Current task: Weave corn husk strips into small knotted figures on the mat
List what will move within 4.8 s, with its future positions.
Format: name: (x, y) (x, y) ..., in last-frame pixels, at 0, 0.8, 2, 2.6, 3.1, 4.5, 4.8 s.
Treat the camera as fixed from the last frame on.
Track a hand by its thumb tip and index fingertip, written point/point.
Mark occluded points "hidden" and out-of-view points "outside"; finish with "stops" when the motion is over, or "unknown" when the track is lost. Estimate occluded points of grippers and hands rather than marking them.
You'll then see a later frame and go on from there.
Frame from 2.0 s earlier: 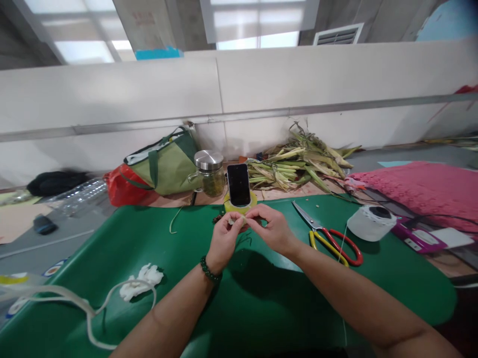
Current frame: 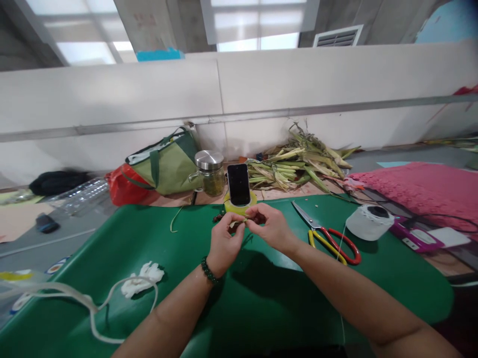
pale green knotted corn husk strip: (245, 221) (244, 222) (244, 224) (245, 225) (248, 231) (250, 236) (249, 232)
left hand: (247, 225)/(246, 222) (249, 226)/(244, 224) (245, 225)/(242, 224) (242, 224)/(244, 227) (244, 230)/(251, 228) (251, 232)/(250, 234) (253, 232)/(247, 227)
right hand: (249, 221)/(247, 220) (249, 222)/(249, 225) (248, 224)/(247, 228) (249, 225)/(247, 229) (254, 226)/(250, 230) (256, 229)/(254, 235) (253, 226)/(254, 230)

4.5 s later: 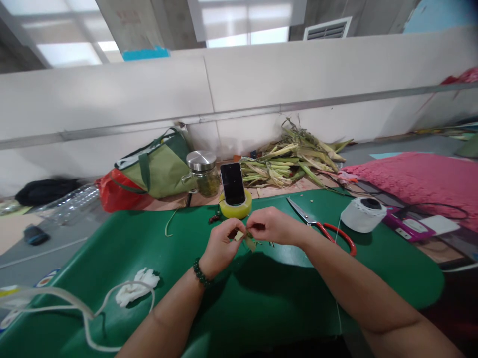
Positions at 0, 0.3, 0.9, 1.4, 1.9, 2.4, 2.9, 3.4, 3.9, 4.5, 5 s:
pale green knotted corn husk strip: (245, 237) (244, 233) (238, 226) (236, 225) (236, 230) (236, 229) (236, 228) stops
left hand: (246, 233)/(245, 235) (248, 232)/(242, 227) (246, 230)/(236, 222) (243, 221)/(238, 223) (243, 221)/(235, 226) (242, 220)/(238, 225) (243, 222)/(239, 228) (246, 226)/(238, 231) (246, 226)/(237, 230) (244, 222)/(238, 225) (245, 221)/(242, 228)
right hand: (251, 229)/(249, 235) (248, 226)/(249, 230) (239, 223)/(246, 229) (238, 218)/(243, 226) (235, 220)/(244, 228) (234, 222)/(247, 231) (240, 223)/(251, 234) stops

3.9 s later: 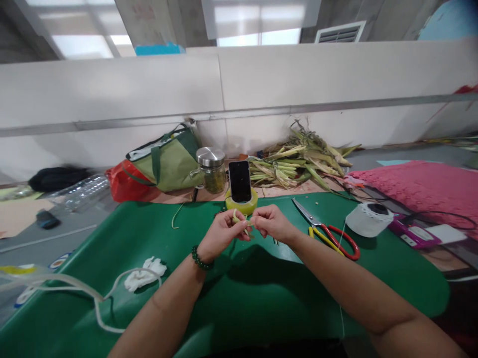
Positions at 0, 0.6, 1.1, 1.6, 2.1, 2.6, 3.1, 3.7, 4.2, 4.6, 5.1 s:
left hand: (254, 221)/(245, 225) (252, 218)/(246, 220) (253, 217)/(248, 224) (252, 222)/(247, 224) (252, 222)/(253, 232) (246, 212)/(249, 221) (248, 214)/(244, 228) (253, 220)/(245, 223) (252, 225)/(244, 224) (251, 223)/(243, 224) (254, 227)/(244, 227)
right hand: (251, 221)/(257, 229) (251, 219)/(259, 228) (248, 218)/(257, 229) (250, 216)/(257, 226) (247, 214)/(254, 220) (250, 212)/(255, 219) (242, 214)/(252, 227) (243, 215)/(250, 226) (245, 217)/(252, 226) (246, 214)/(254, 223) (247, 216)/(258, 225)

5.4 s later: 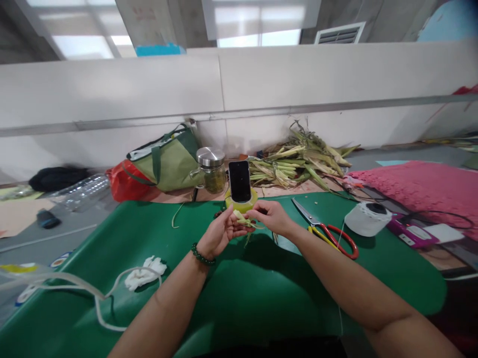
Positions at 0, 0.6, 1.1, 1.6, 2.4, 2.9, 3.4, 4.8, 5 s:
pale green knotted corn husk strip: (243, 219) (241, 206) (244, 206) (244, 206) (246, 203) (244, 205) (244, 210) (247, 215) (242, 217)
left hand: (245, 208)/(251, 217) (240, 206)/(237, 211) (245, 209)/(246, 207) (249, 212)/(250, 216) (243, 209)/(245, 213) (242, 212)/(244, 208) (242, 216)/(249, 207) (250, 216)/(251, 213) (250, 223)/(250, 227)
right hand: (248, 211)/(254, 217) (236, 214)/(238, 219) (243, 210)/(241, 215) (248, 202)/(245, 211) (240, 211)/(240, 214) (239, 214)/(242, 212) (242, 221)/(242, 212) (245, 219)/(245, 210) (247, 216)/(245, 215)

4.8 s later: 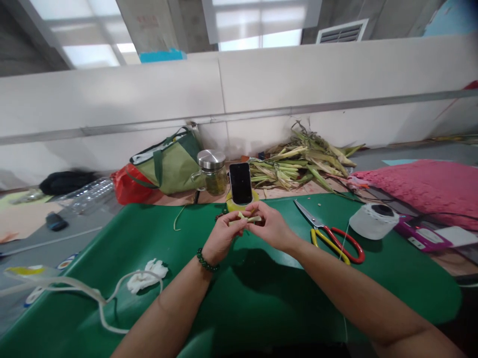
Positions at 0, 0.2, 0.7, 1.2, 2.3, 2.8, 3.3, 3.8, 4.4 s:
pale green knotted corn husk strip: (247, 219) (242, 221) (248, 229) (251, 238) (243, 221) (249, 218) stops
left hand: (250, 220)/(252, 216) (250, 226)/(251, 231) (248, 228)/(254, 235) (253, 230)/(255, 239) (252, 224)/(250, 215) (256, 225)/(255, 222) (248, 223)/(249, 221) (251, 220)/(251, 225) (253, 224)/(253, 230)
right hand: (245, 223)/(245, 213) (248, 219)/(246, 218) (250, 213)/(256, 221) (245, 221)/(261, 233) (249, 216)/(260, 228) (253, 208)/(264, 224) (250, 217)/(254, 219) (249, 219)/(247, 219) (247, 220)/(253, 224)

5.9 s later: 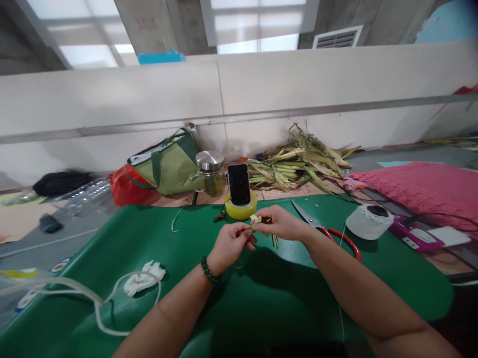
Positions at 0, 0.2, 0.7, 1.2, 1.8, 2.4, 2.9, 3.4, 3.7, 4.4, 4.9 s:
pale green knotted corn husk strip: (254, 221) (253, 221) (249, 221) (248, 219) (246, 222) (248, 227) (242, 217) stops
small tan husk figure with thin strands: (275, 241) (275, 241) (275, 241) (275, 241) (275, 241) (275, 241) (275, 241) (275, 230) (276, 231) (274, 235) (275, 241)
left hand: (260, 228)/(255, 234) (260, 229)/(255, 236) (254, 222)/(250, 226) (256, 225)/(250, 224) (251, 222)/(251, 223) (256, 229)/(252, 227) (250, 220)/(245, 219) stops
right hand: (252, 226)/(258, 231) (252, 225)/(256, 232) (254, 216)/(252, 213) (251, 221)/(249, 221) (252, 221)/(252, 225) (259, 210)/(254, 213) (273, 216)/(275, 218) (275, 231)/(271, 222) (276, 231)/(272, 222) (272, 235)/(271, 227) (268, 226)/(269, 221)

